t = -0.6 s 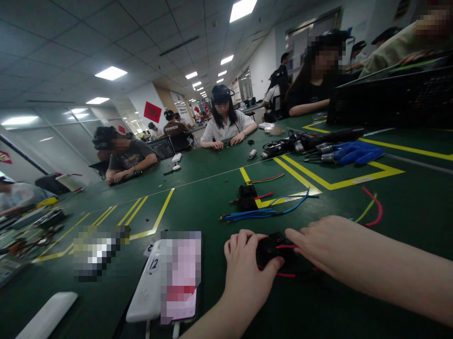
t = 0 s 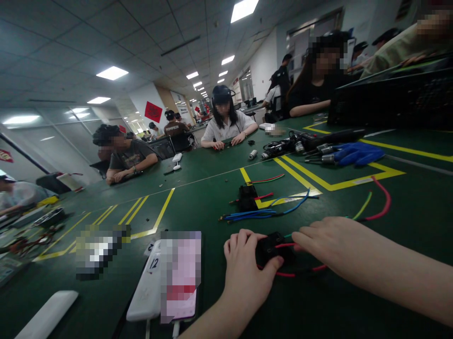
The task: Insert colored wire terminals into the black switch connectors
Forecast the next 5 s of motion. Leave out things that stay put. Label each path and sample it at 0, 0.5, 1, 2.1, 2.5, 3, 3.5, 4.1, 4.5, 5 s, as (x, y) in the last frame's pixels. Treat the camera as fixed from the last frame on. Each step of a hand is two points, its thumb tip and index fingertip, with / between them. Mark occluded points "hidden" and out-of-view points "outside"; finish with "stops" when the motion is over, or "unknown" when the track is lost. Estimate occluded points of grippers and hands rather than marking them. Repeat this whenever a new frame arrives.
long red wire: (350, 228) (347, 232) (350, 233) (356, 229) (354, 231) (352, 234) (355, 229) (354, 230) (353, 244) (350, 247)
right hand: (308, 244)/(296, 250) (316, 247)/(300, 255) (313, 242)/(298, 250) (318, 243)/(300, 251) (321, 244)/(308, 254) (322, 245)/(313, 258) (324, 242)/(313, 255) (322, 246)/(315, 260) (323, 260)/(318, 274) (322, 264)/(316, 277)

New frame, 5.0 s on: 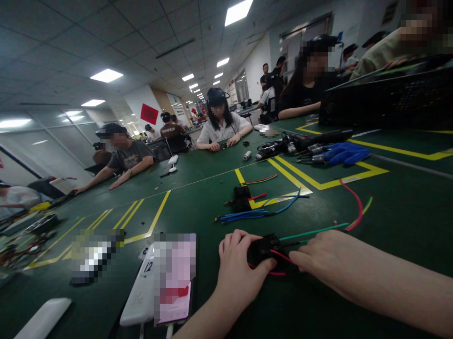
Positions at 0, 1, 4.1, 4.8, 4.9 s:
long red wire: (333, 244) (341, 236) (339, 261) (326, 250) (326, 250)
right hand: (308, 260)/(302, 273) (312, 253)/(307, 267) (310, 292)/(304, 303) (279, 260)/(267, 227) (281, 267)/(263, 225)

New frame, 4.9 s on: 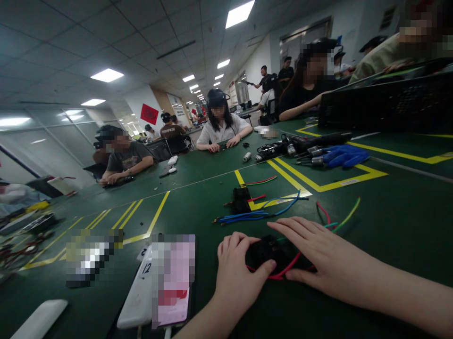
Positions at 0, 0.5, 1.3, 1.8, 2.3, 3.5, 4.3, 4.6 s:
green wire: (309, 232) (310, 235) (310, 240) (312, 242) (310, 237) (313, 243) (310, 236) (311, 244)
right hand: (280, 269)/(263, 227) (293, 248)/(286, 246) (293, 240)/(293, 248) (308, 243)/(295, 250) (311, 238)/(292, 247) (305, 240)/(298, 249) (300, 234)/(298, 247) (306, 240)/(300, 249)

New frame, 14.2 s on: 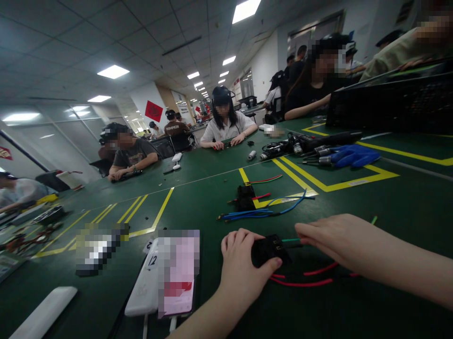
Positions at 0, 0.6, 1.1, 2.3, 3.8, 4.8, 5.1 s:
right hand: (314, 237)/(308, 246) (308, 232)/(305, 244) (307, 229)/(303, 242) (309, 236)/(304, 245) (305, 230)/(306, 244) (305, 231)/(308, 244) (313, 234)/(306, 244)

